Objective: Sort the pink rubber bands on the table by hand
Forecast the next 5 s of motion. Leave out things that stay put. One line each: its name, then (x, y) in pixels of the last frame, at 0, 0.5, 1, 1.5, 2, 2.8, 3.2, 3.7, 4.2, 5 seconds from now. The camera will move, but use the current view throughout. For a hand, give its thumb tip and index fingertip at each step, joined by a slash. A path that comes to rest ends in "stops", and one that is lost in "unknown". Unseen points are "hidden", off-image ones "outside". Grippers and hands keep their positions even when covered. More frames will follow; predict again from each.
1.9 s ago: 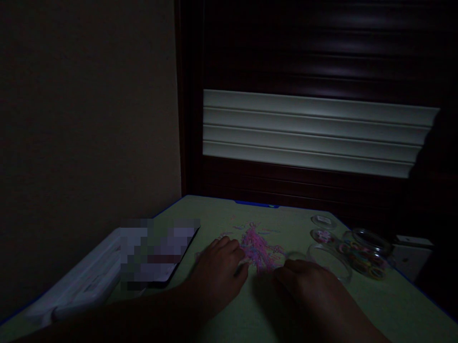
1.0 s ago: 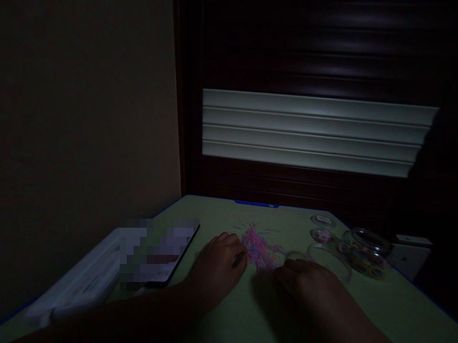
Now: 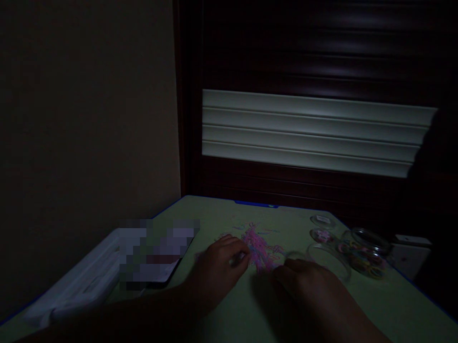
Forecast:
left hand: (246, 256)/(251, 259) (257, 275)/(261, 282) (258, 278)/(265, 285) (254, 276)/(263, 279) (252, 276)/(262, 280) (256, 276)/(259, 284) (256, 277)/(259, 284) (256, 278)/(259, 284) (245, 265)/(250, 271) (249, 278)/(253, 277)
right hand: (287, 282)/(282, 294) (283, 281)/(271, 284) (287, 286)/(276, 291) (288, 281)/(277, 289) (286, 279)/(277, 289) (342, 261)/(323, 253) (342, 263)/(324, 261) (323, 262)/(305, 256) (293, 292)/(282, 298) (293, 291)/(281, 299)

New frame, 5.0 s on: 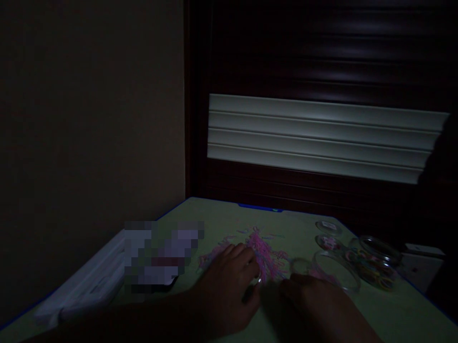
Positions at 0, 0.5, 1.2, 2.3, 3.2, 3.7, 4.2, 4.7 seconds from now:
left hand: (253, 284)/(258, 283) (257, 294)/(254, 296) (255, 286)/(251, 297) (254, 288)/(256, 292) (258, 285)/(263, 291) (259, 288)/(263, 296) stops
right hand: (299, 300)/(286, 307) (300, 303)/(287, 309) (296, 299)/(286, 307) (290, 300)/(281, 305) (287, 288)/(277, 293) (293, 288)/(282, 298) unknown

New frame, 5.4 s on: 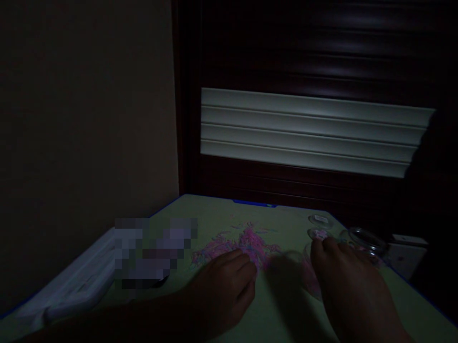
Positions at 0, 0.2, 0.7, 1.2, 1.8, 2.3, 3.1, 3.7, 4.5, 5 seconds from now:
left hand: (250, 279)/(252, 289) (250, 279)/(252, 289) (250, 280)/(252, 289) (251, 279)/(252, 288) (234, 254)/(238, 259) (231, 247)/(233, 254) (237, 251)/(239, 258) (238, 251)/(240, 257) (241, 250)/(245, 252) (243, 252)/(252, 252)

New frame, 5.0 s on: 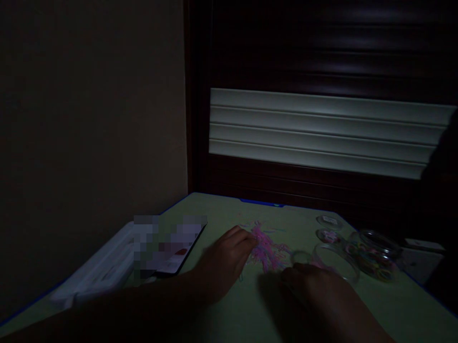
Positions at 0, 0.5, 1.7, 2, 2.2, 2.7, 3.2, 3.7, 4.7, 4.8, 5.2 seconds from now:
pink rubber band: hidden (268, 258) (275, 264) (283, 262) hidden hidden hidden hidden hidden hidden hidden
left hand: (252, 250)/(261, 250) (259, 263)/(270, 264) (265, 271)/(270, 275) (264, 269)/(268, 274) (261, 265)/(267, 269) (259, 266)/(264, 270) (260, 265)/(264, 270) (254, 259)/(259, 264) (249, 253)/(252, 255) (250, 253)/(252, 255) (248, 249)/(251, 254)
right hand: (293, 288)/(283, 295) (295, 279)/(278, 270) (297, 281)/(285, 289) (302, 272)/(291, 279) (323, 267)/(304, 261) (347, 266)/(327, 258) (341, 265)/(322, 257) (290, 287)/(283, 295) (285, 287)/(283, 296) stops

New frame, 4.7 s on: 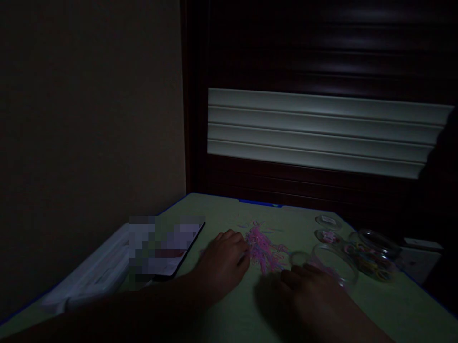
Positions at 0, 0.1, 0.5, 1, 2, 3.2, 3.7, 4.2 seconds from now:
left hand: (248, 254)/(250, 256) (248, 254)/(250, 256) (246, 250)/(249, 255) (246, 246)/(250, 252) (257, 274)/(264, 278) (259, 273)/(262, 278) (260, 271)/(263, 275) (256, 269)/(264, 272)
right hand: (283, 289)/(281, 298) (283, 290)/(280, 298) (283, 289)/(281, 297) (292, 288)/(284, 293) (290, 271)/(280, 273) (305, 276)/(293, 283) (343, 266)/(321, 258) (349, 266)/(328, 260)

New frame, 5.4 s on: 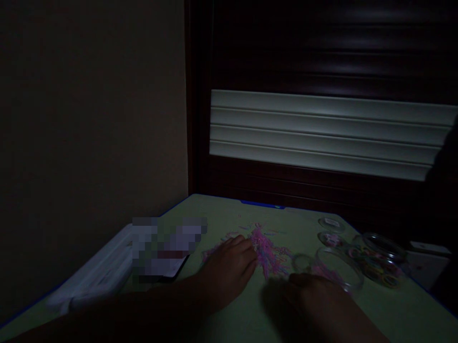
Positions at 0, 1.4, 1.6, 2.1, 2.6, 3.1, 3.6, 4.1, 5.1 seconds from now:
left hand: (255, 261)/(257, 266) (254, 257)/(256, 263) (254, 258)/(257, 263) (255, 260)/(257, 267) (264, 274)/(268, 281) (266, 284)/(269, 293) (266, 284)/(266, 293) (264, 281)/(265, 288) (266, 279)/(269, 284)
right hand: (298, 297)/(288, 304) (299, 296)/(286, 300) (295, 297)/(287, 304) (297, 295)/(287, 303) (293, 285)/(285, 292) (293, 289)/(282, 297) (297, 289)/(284, 294) (304, 283)/(287, 289) (350, 271)/(327, 265)

